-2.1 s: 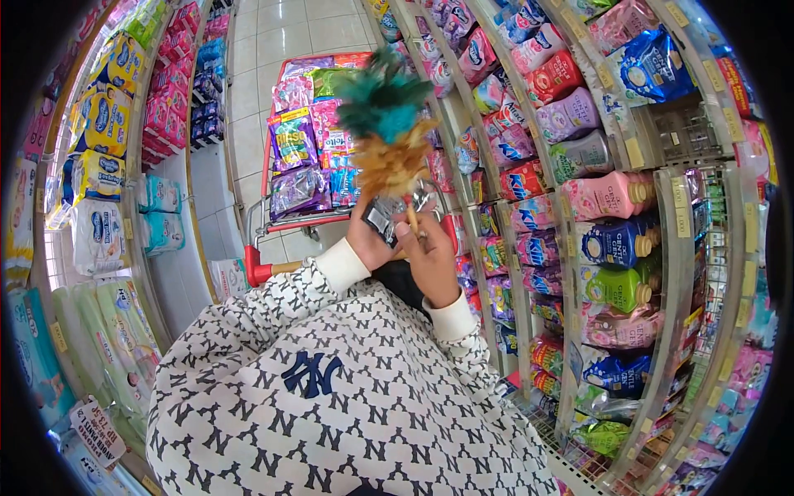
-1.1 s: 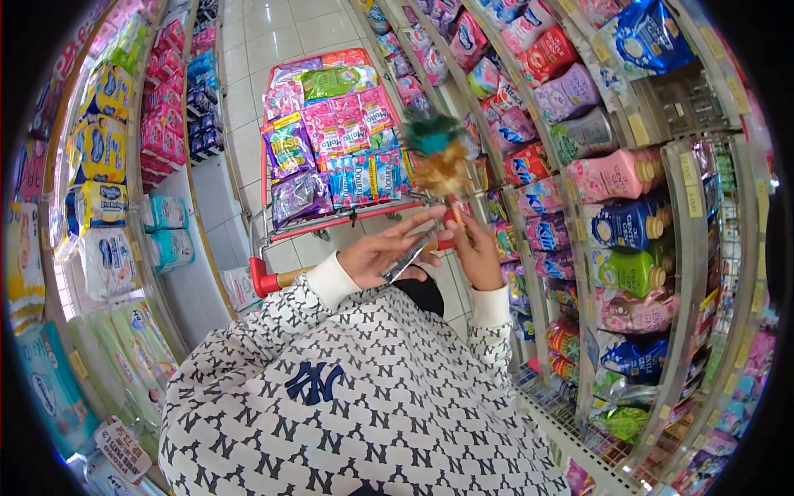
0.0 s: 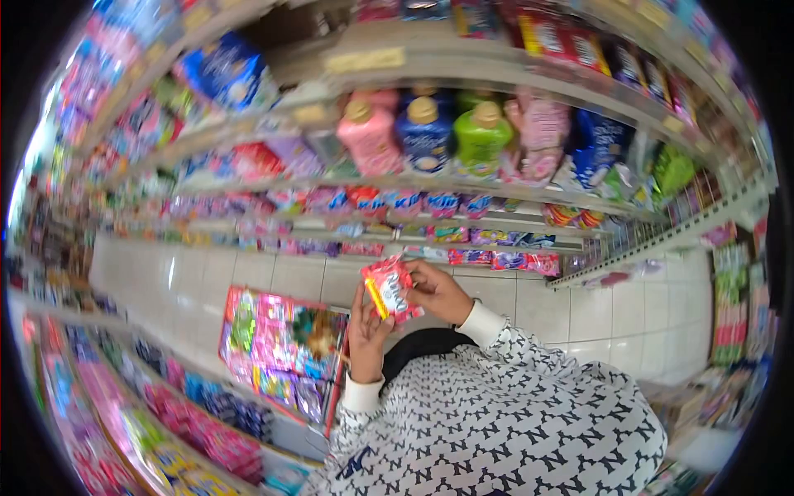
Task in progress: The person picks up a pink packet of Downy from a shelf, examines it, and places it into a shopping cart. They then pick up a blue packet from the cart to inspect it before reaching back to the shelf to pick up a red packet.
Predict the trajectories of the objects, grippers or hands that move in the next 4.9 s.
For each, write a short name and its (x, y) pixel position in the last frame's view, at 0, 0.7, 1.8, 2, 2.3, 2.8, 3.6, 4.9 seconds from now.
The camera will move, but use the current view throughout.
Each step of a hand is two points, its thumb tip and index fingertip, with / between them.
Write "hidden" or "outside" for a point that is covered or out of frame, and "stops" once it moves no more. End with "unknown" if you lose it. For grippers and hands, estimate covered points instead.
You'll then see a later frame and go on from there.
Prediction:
green and tan feather duster: (318, 334) (318, 334) (318, 334) (318, 334) (318, 334) (318, 334) (318, 334) (293, 273)
red Downy packet: (391, 290) (540, 104) (600, 30) (594, 28) (595, 28) (596, 28) (595, 18) hidden
left hand: (392, 318)/(362, 285) (515, 142)/(502, 91) (566, 51)/(557, 31) (570, 62)/(555, 39) (569, 63)/(553, 38) (563, 63)/(555, 38) (549, 96)/(532, 63) (312, 343)/(301, 337)
right hand: (403, 294)/(398, 271) (547, 161)/(544, 113) (605, 42)/(605, 33) (594, 46)/(591, 34) (594, 47)/(591, 34) (595, 43)/(594, 34) (556, 168)/(556, 155) (361, 293)/(358, 279)

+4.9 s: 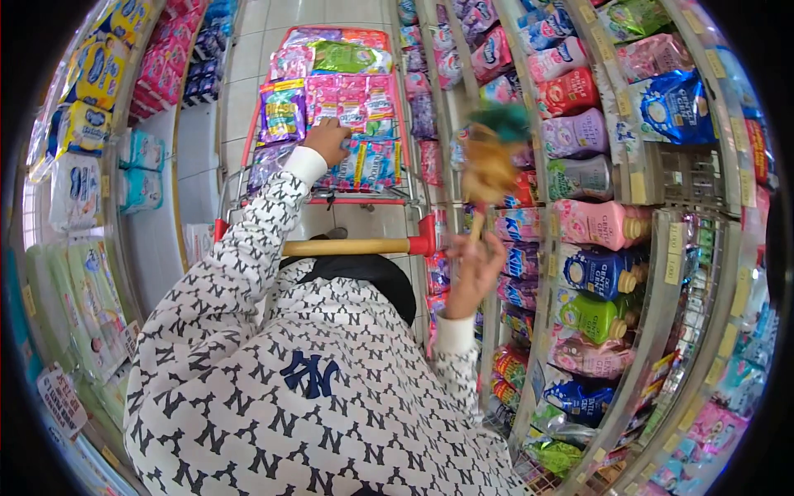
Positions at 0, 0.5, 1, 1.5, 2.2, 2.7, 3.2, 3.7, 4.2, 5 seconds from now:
green and tan feather duster: (493, 159) (542, 240) (380, 182) (471, 168) (365, 176) (368, 215) (450, 152) (357, 190) (385, 184) (389, 166)
blue Downy packet: (337, 151) (357, 158) (416, 160) (396, 182) (396, 175) (396, 169) (397, 219) (372, 206) (345, 192) (331, 175)
left hand: (344, 151)/(347, 135) (345, 152)/(355, 149) (328, 139)/(399, 143) (333, 141)/(391, 145) (353, 169)/(393, 169) (342, 157)/(393, 164) (356, 162)/(407, 187) (350, 181)/(392, 179) (351, 169)/(387, 167) (296, 147)/(339, 148)
right hand: (472, 245)/(484, 236) (497, 281)/(482, 276) (428, 246)/(426, 248) (461, 233)/(460, 233) (392, 252)/(396, 239) (430, 254)/(432, 249) (431, 234)/(432, 230) (404, 249)/(401, 244) (419, 245)/(418, 243) (411, 230)/(414, 214)

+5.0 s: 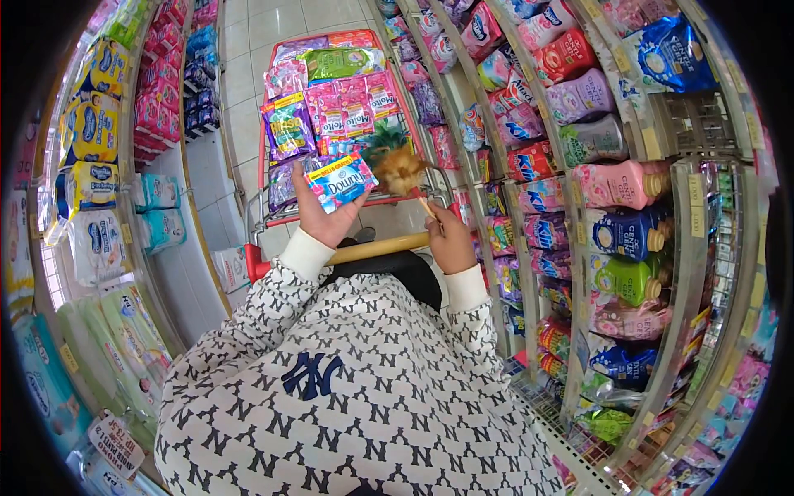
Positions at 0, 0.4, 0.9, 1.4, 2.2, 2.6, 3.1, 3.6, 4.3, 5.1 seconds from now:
green and tan feather duster: (397, 161) (403, 157) (414, 156) (414, 156) (414, 156) (414, 156) hidden hidden hidden hidden
blue Downy packet: (341, 181) (350, 168) (436, 188) (647, 277) (695, 269) (712, 265) (714, 275) stops
left hand: (301, 161)/(343, 153) (310, 147)/(351, 144) (424, 184)/(442, 154) (632, 291)/(662, 272) (723, 259)/(730, 251) (711, 266)/(725, 259) (705, 277)/(716, 277) (718, 272)/(729, 265) (727, 256)/(739, 246) (725, 259)/(737, 246)
right hand: (430, 220)/(430, 204) (432, 218)/(428, 208) (480, 231)/(493, 205) (622, 306)/(628, 288) (588, 306)/(584, 295) (580, 308)/(575, 295) (574, 315)/(567, 302) (576, 317)/(567, 304) (575, 316)/(571, 301) (578, 317)/(574, 302)

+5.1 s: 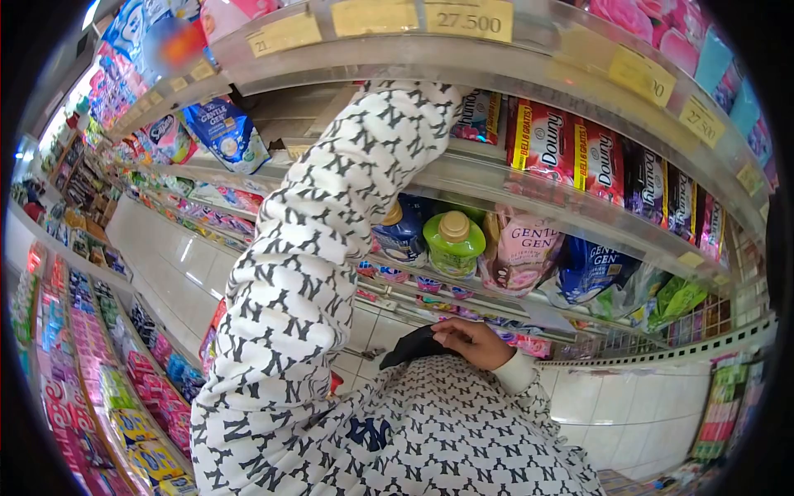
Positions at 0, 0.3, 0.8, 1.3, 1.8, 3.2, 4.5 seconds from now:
left hand: (446, 93)/(442, 58) (445, 98)/(441, 61) (457, 101)/(452, 65) (475, 105)/(472, 70) (496, 111)/(493, 79) (504, 105)/(513, 80) (443, 61)/(456, 42)

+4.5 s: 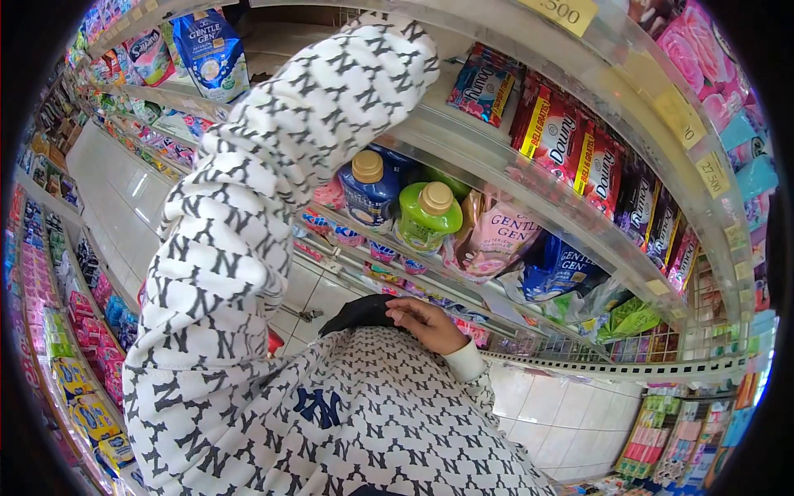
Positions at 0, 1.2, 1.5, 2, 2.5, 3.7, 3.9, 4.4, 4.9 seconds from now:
green and tan feather duster: hidden (283, 288) (288, 279) (337, 264) (299, 359) (445, 339) (414, 310) (352, 324) (359, 301)
blue Downy packet: hidden (258, 317) (276, 297) (245, 301) (302, 337) (402, 378) (402, 372) (309, 359) (296, 352)
left hand: (492, 39)/(509, 26) (256, 313)/(250, 309) (273, 292)/(267, 289) (217, 299)/(229, 288) (244, 359)/(281, 332) (388, 356)/(414, 358) (368, 342)/(387, 333) (259, 337)/(307, 327) (252, 332)/(294, 316)
right hand: (397, 317)/(388, 305) (320, 310)/(314, 298) (338, 312)/(325, 296) (368, 323)/(365, 315) (361, 392)/(358, 387) (416, 400)/(419, 392) (404, 380)/(408, 374) (393, 384)/(396, 384) (390, 372)/(395, 370)

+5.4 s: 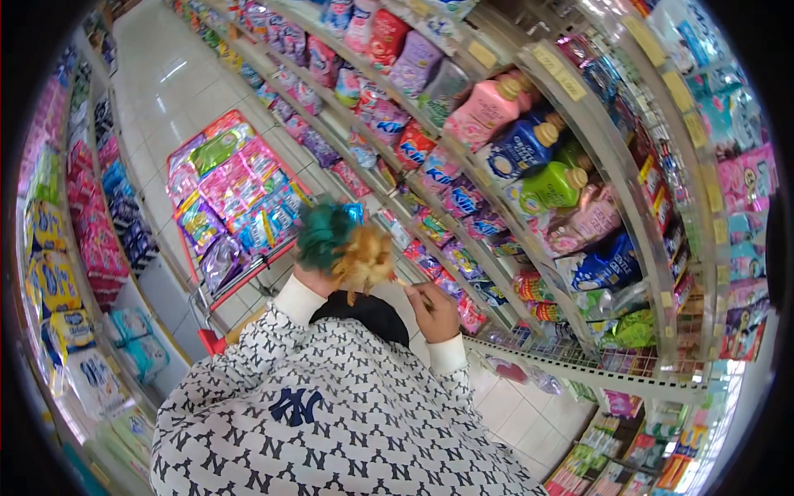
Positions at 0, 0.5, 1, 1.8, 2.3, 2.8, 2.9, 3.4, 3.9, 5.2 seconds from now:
green and tan feather duster: (349, 248) (409, 206) (357, 223) (402, 227) (451, 217) (391, 198) (343, 211) (389, 223) (393, 210) (307, 223)
blue Downy packet: (351, 216) (351, 263) (335, 268) (337, 251) (362, 265) (405, 258) (389, 262) (326, 241) (317, 243) (429, 262)
left hand: (305, 218)/(339, 206) (348, 248)/(353, 227) (336, 242)/(360, 231) (318, 234)/(346, 224) (351, 244)/(382, 241) (359, 245)/(393, 254) (358, 250)/(383, 253) (276, 229)/(322, 217) (288, 232)/(313, 219) (396, 261)/(407, 247)
right hand: (419, 286)/(420, 290) (383, 288)/(380, 279) (378, 295)/(378, 297) (426, 291)/(429, 298) (420, 285)/(417, 288) (403, 275)/(405, 273) (377, 288)/(381, 282) (413, 285)/(414, 283) (416, 271)/(413, 269) (435, 267)/(429, 259)

